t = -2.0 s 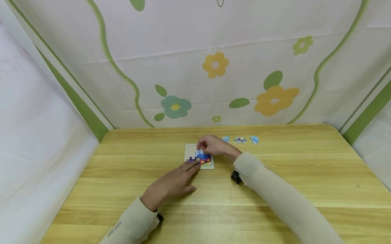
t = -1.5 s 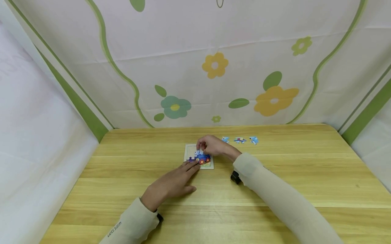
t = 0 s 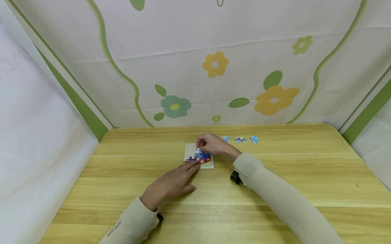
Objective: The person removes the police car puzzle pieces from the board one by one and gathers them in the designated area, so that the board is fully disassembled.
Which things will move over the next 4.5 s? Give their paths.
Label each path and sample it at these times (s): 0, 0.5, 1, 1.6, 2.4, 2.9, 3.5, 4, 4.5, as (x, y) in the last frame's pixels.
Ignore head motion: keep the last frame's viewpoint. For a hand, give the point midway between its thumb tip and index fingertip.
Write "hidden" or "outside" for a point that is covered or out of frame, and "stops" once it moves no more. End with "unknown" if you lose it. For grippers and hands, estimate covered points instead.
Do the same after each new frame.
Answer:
blue and white puzzle piece with car door: (199, 154) (199, 152) (206, 146) (226, 143) (242, 147) stops
right hand: (200, 151) (200, 148) (207, 142) (228, 140) (243, 144) (243, 146) stops

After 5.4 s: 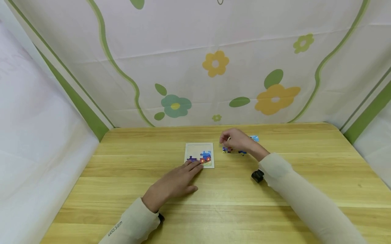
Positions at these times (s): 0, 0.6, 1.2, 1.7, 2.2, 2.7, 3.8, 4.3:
blue puzzle piece with car hood: (206, 155) (206, 155) (206, 155) (206, 155) (206, 154) (206, 154) (235, 145) hidden
right hand: (223, 146) (209, 149) (207, 151) (207, 152) (207, 152) (207, 152) (237, 142) unknown

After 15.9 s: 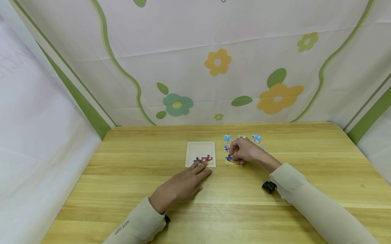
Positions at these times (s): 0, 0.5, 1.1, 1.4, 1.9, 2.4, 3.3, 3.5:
left hand: (207, 180) (207, 180) (207, 180) (198, 177) (192, 176) stops
right hand: (233, 158) (233, 160) (230, 152) (222, 150) (208, 154) (204, 157) stops

